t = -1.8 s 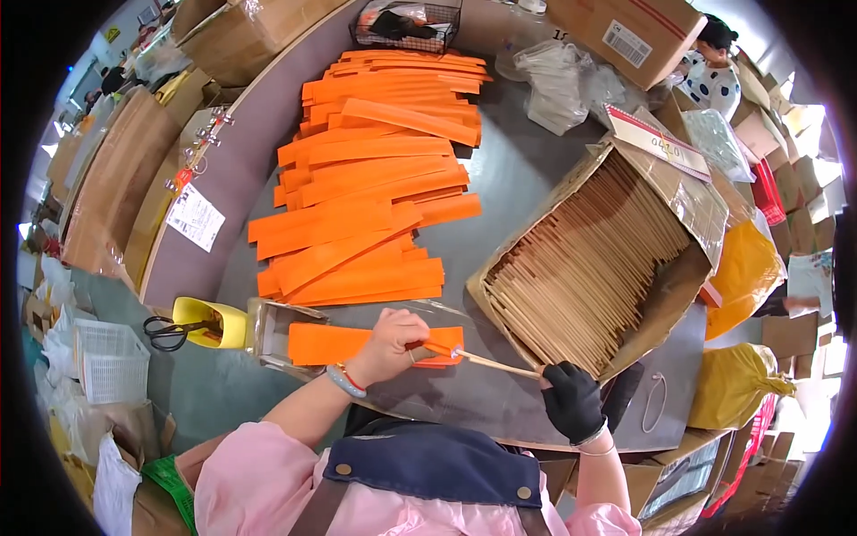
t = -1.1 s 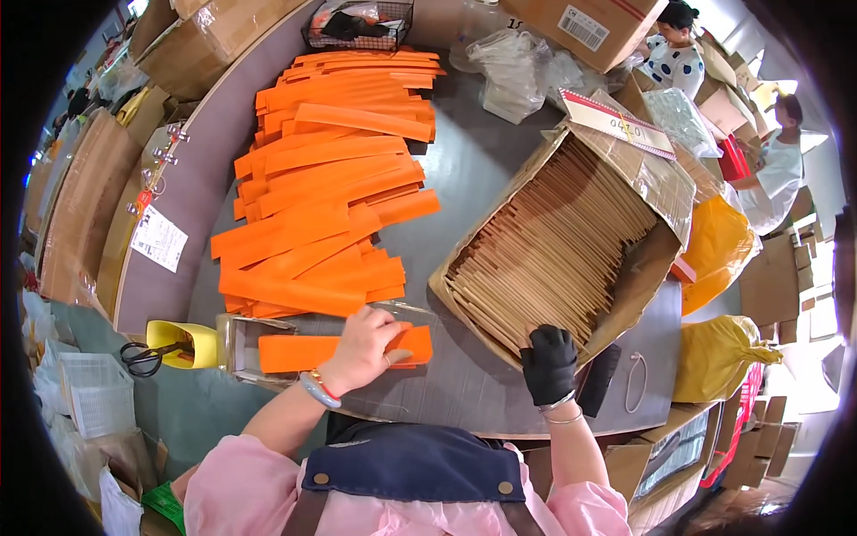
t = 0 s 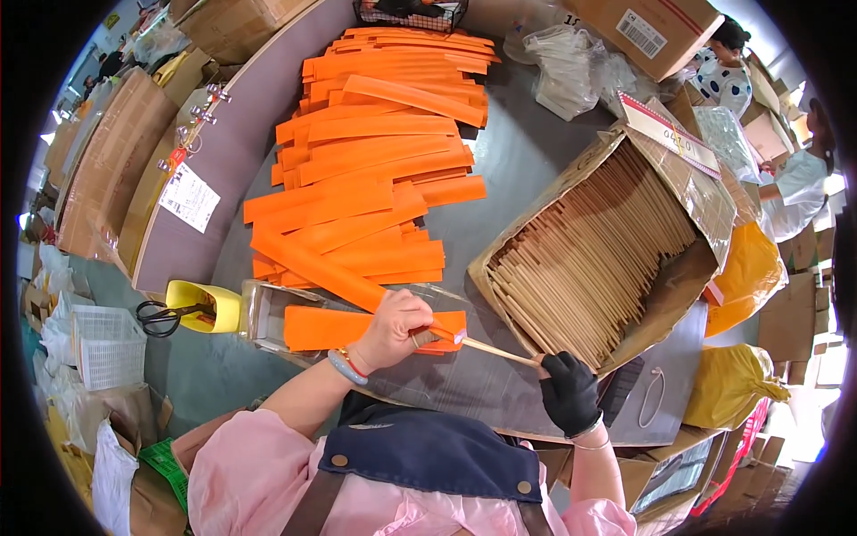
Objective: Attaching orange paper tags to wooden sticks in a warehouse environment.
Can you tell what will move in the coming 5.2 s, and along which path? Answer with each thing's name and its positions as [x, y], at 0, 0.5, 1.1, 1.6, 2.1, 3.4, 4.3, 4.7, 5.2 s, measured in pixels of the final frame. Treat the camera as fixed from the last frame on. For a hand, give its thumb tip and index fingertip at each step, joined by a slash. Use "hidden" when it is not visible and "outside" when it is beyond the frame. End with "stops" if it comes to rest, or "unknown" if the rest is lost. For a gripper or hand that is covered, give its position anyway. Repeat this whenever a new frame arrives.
orange paper sleeve: [371, 326] [371, 324] [393, 264] [353, 230] [353, 230] hidden hidden hidden hidden
orange paper sleeve: hidden hidden [378, 326] [368, 328] [369, 326] [357, 254] [357, 254] hidden hidden
orange paper sleeve: hidden hidden hidden hidden hidden [371, 326] [380, 328] [355, 262] [355, 262]
left hand: [439, 339]/[430, 330] [442, 344]/[440, 331] [444, 320]/[448, 300] [441, 342]/[431, 317] [437, 343]/[426, 332] [439, 343]/[428, 323] [455, 349]/[464, 339] [439, 338]/[435, 315] [434, 344]/[426, 331]
right hand: [542, 367]/[540, 361] [542, 363]/[539, 357] [535, 345]/[553, 311] [559, 335]/[567, 329] [547, 355]/[549, 348] [561, 340]/[566, 336] [519, 351]/[530, 312] [550, 343]/[561, 326] [555, 353]/[557, 342]

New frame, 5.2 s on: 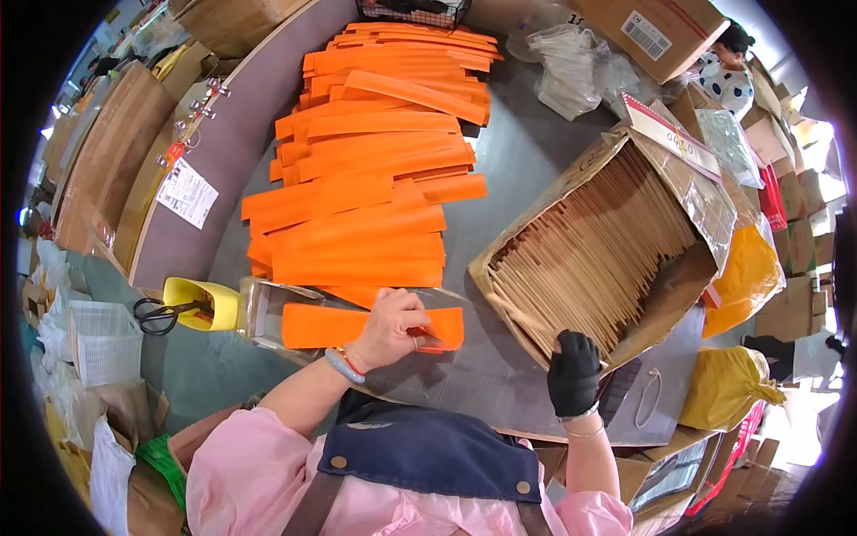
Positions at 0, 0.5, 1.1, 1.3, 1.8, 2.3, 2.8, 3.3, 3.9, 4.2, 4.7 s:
orange paper sleeve: [368, 327] [371, 327] [332, 255] [332, 255] [332, 255] [332, 255] [332, 255] hidden hidden hidden hidden
orange paper sleeve: hidden hidden [371, 328] [373, 327] [371, 325] [371, 324] [371, 324] [383, 326] [340, 261] stops
left hand: [434, 343]/[426, 330] [442, 348]/[438, 336] [437, 328]/[438, 303] [443, 336]/[440, 312] [445, 340]/[437, 326] [440, 339]/[431, 328] [437, 338]/[431, 326] [454, 349]/[458, 343] [442, 340]/[439, 317] [443, 348]/[434, 326] [437, 336]/[431, 328]
right hand: [554, 353]/[556, 342] [528, 372]/[526, 362] [551, 337]/[561, 321] [546, 338]/[555, 327] [556, 341]/[563, 329] [530, 367]/[529, 357] [528, 369]/[527, 356] [518, 352]/[520, 333] [556, 328]/[565, 321] [561, 330]/[571, 320] [546, 371]/[541, 355]

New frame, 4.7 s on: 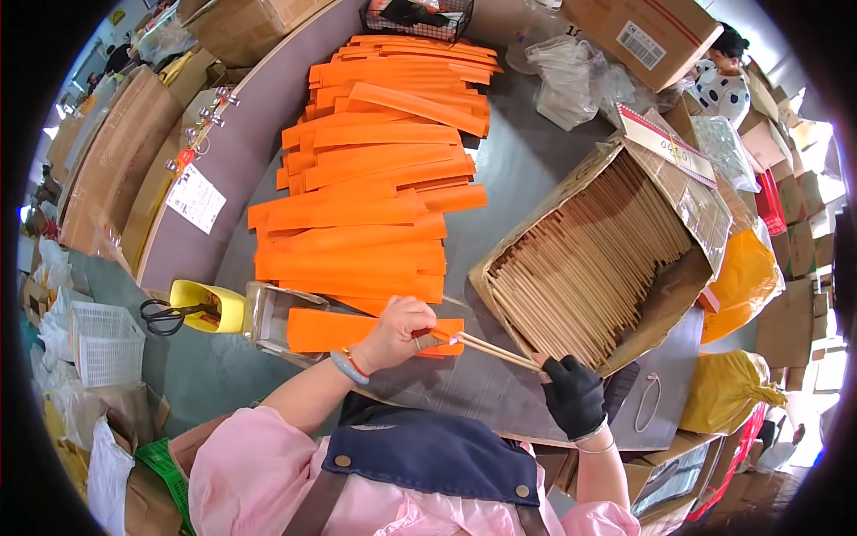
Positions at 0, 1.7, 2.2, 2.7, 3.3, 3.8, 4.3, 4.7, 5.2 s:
orange paper sleeve: [372, 328] [340, 226] [340, 226] [340, 226] [340, 226] [340, 226] hidden hidden hidden
orange paper sleeve: hidden [375, 327] [396, 298] [344, 245] stops
orange paper sleeve: hidden hidden [379, 332] [374, 330] [373, 329] [399, 317] [332, 285] stops
left hand: [438, 341]/[432, 333] [440, 343]/[434, 332] [453, 337]/[457, 322] [444, 344]/[435, 325] [440, 346]/[432, 333] [451, 336]/[456, 323] [444, 346]/[435, 326] [440, 348]/[432, 335] [442, 337]/[432, 325]
right hand: [545, 375]/[540, 359] [546, 377]/[543, 366] [510, 356]/[522, 321] [553, 348]/[561, 340] [532, 369]/[530, 362] [505, 356]/[515, 321] [547, 349]/[557, 337] [549, 339]/[558, 331] [552, 341]/[561, 330]

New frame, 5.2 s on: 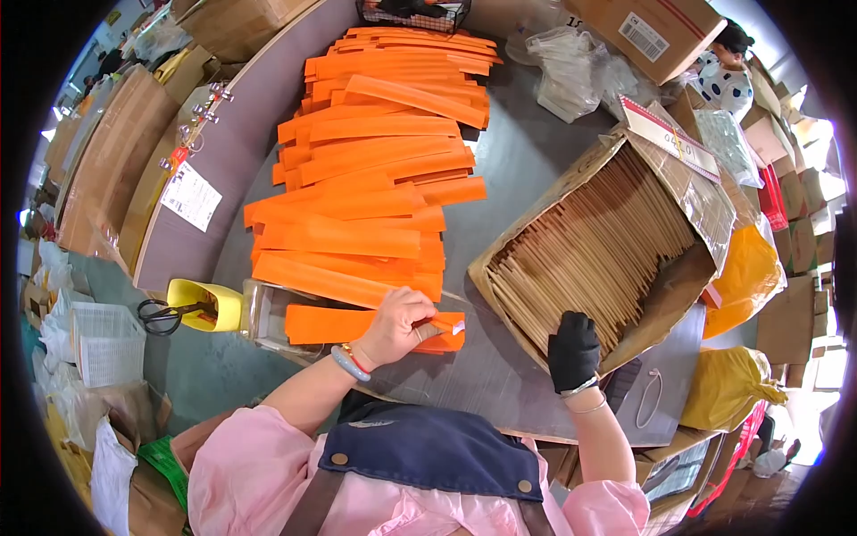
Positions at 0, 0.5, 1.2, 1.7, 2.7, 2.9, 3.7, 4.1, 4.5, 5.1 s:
orange paper sleeve: [374, 324] [373, 326] [337, 221] stops
orange paper sleeve: hidden hidden [373, 327] [371, 322] [329, 264] [325, 262] [325, 262] [325, 262] [325, 262] hidden
orange paper sleeve: hidden hidden hidden hidden [375, 325] [374, 321] [372, 321] [377, 321] [393, 296] [326, 263]
left hand: [441, 333]/[431, 321] [438, 330]/[436, 320] [435, 333]/[440, 308] [438, 345]/[429, 333] [431, 317]/[436, 298] [441, 339]/[440, 316] [436, 337]/[432, 329] [452, 332]/[453, 323] [452, 331]/[467, 316] [446, 339]/[436, 319]
right hand: [553, 336]/[562, 325] [546, 365]/[544, 355] [557, 336]/[568, 321] [556, 352]/[559, 345] [550, 328]/[561, 308] [557, 329]/[562, 320] [543, 366]/[541, 358] [535, 359]/[538, 354] [505, 346]/[515, 310] [560, 329]/[567, 316]

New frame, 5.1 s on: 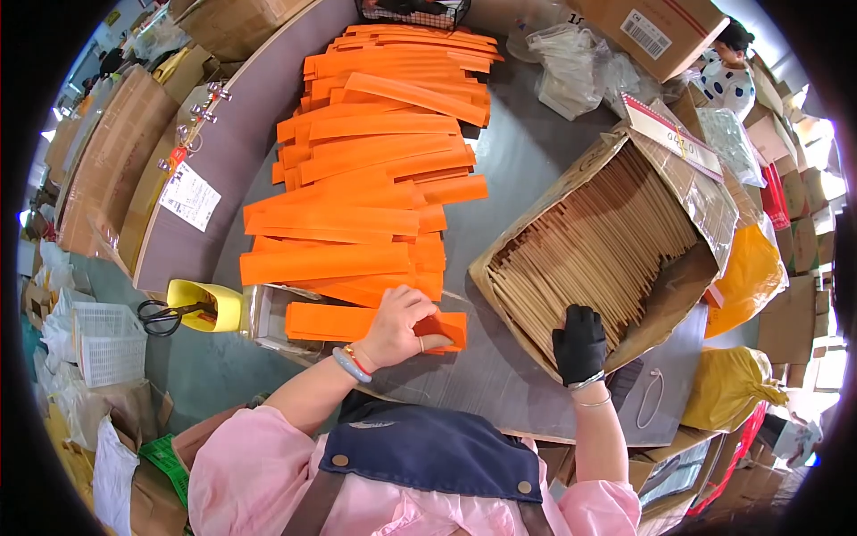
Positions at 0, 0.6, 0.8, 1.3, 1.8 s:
pair of wooden sticks: hidden [517, 327] [510, 347] [508, 341] [508, 353]
right hand: [560, 328]/[568, 316] [557, 347]/[559, 341] [547, 360]/[545, 353] [545, 364]/[550, 354] [541, 372]/[545, 356]

